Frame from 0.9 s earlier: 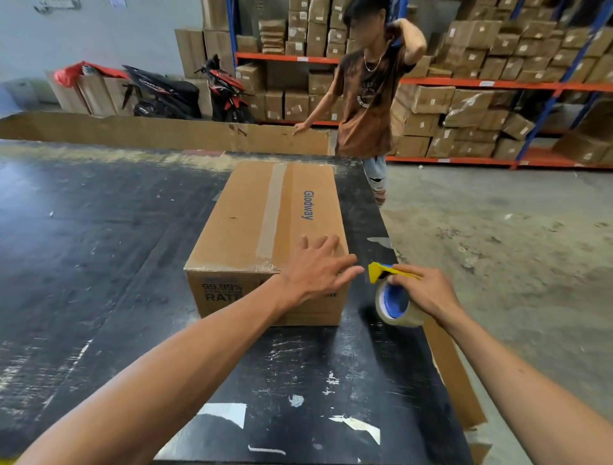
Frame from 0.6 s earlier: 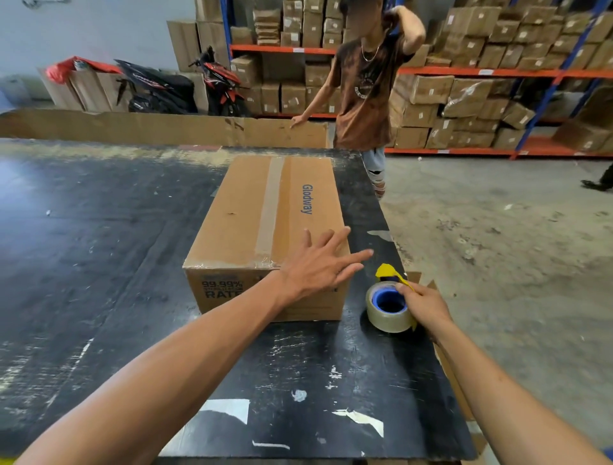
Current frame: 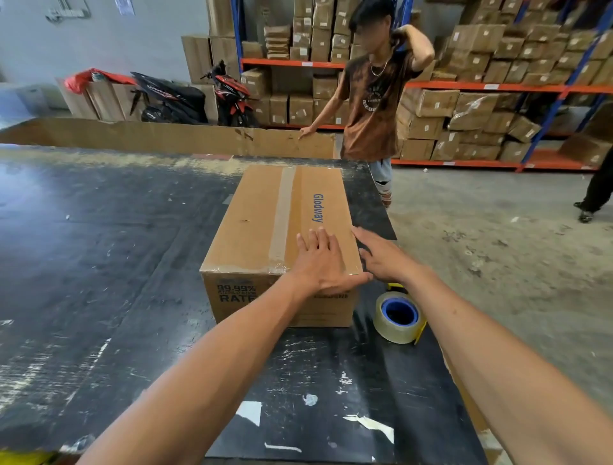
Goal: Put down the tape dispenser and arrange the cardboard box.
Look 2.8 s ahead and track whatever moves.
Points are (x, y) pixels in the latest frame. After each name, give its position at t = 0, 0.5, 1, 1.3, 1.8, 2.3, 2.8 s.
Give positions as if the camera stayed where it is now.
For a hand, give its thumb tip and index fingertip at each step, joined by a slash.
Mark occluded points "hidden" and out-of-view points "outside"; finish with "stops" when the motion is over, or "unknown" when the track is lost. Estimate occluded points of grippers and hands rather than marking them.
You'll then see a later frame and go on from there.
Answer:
brown Glodway cardboard box: (285, 244) (280, 242) (278, 246) (274, 244) (260, 241) (263, 237) (265, 239)
left hand: (373, 272)/(331, 235) (304, 250)/(278, 226) (257, 236)/(232, 221) (269, 234)/(250, 231) (277, 259)/(273, 235) (264, 257)/(266, 235) (229, 252)/(231, 224)
right hand: (357, 256)/(351, 224) (335, 249)/(349, 214) (305, 246)/(321, 231) (310, 237)/(332, 218) (327, 234)/(342, 213) (329, 266)/(318, 227) (313, 249)/(320, 221)

